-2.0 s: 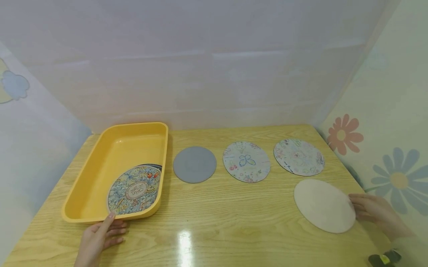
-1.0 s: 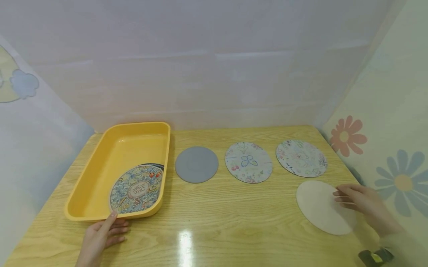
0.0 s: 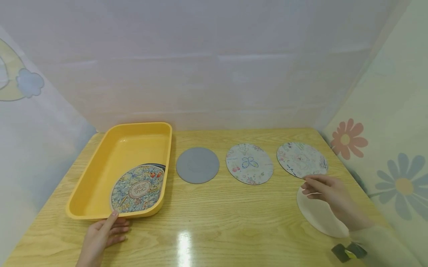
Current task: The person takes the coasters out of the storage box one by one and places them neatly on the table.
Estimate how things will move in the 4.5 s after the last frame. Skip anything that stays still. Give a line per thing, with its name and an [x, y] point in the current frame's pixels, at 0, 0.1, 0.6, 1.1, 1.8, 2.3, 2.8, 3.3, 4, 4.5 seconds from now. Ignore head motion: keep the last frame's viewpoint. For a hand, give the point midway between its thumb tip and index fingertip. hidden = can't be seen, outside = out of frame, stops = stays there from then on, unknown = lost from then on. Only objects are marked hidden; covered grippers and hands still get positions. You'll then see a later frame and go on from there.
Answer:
right hand: [310, 180] [306, 179] [284, 177] [271, 178] [248, 175] [235, 170] [224, 163] [208, 158] [188, 152] [172, 147]

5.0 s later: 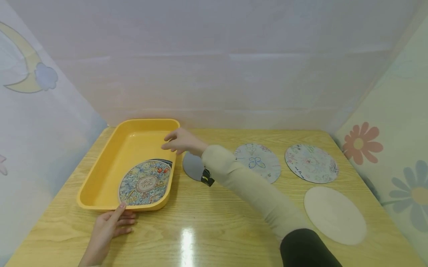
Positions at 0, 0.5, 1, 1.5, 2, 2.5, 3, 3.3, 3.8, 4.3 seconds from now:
right hand: [165, 144] [157, 154] [157, 161] [154, 156] [154, 156] [156, 157] [155, 161] [157, 162] [151, 165] [152, 163]

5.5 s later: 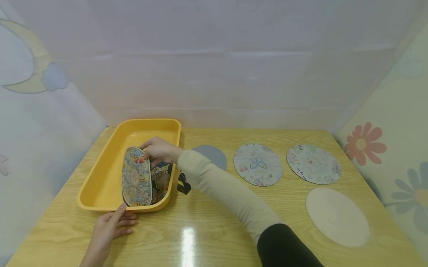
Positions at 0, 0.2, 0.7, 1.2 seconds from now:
colorful floral patterned round coaster: [137, 177] [136, 176] [138, 172] [141, 167]
right hand: [143, 154] [141, 152] [141, 148] [145, 143]

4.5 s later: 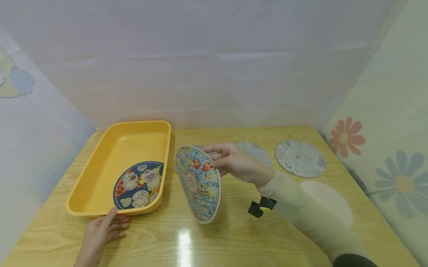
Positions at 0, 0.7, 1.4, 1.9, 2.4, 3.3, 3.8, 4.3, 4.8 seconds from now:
colorful floral patterned round coaster: [198, 184] [216, 192] [234, 200] [241, 202] [250, 202] [257, 207] [261, 213] stops
right hand: [208, 158] [227, 166] [245, 174] [253, 178] [265, 179] [280, 187] [287, 196] [289, 202] [293, 197]

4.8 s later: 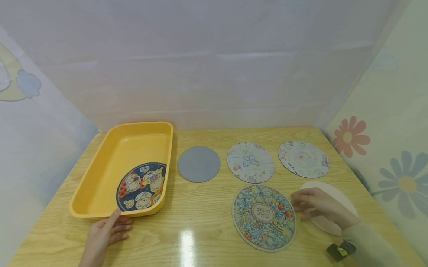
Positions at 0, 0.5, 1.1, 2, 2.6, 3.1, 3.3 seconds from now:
right hand: [297, 198] [290, 187] [278, 175] [248, 163] [228, 152] [204, 149] [196, 147]

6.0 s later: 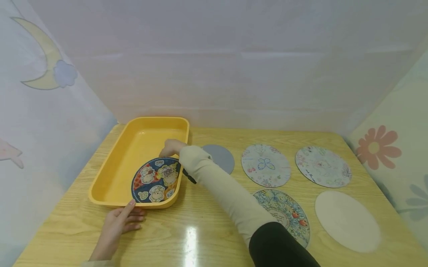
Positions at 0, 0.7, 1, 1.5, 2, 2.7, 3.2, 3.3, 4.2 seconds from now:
dark blue cartoon round coaster: [156, 180] [155, 180] [155, 180] [155, 179] [154, 178] [154, 177] [152, 175] [151, 174] [152, 167]
right hand: [165, 150] [166, 154] [167, 154] [170, 158] [166, 158] [164, 157] [158, 152] [156, 153] [152, 148]

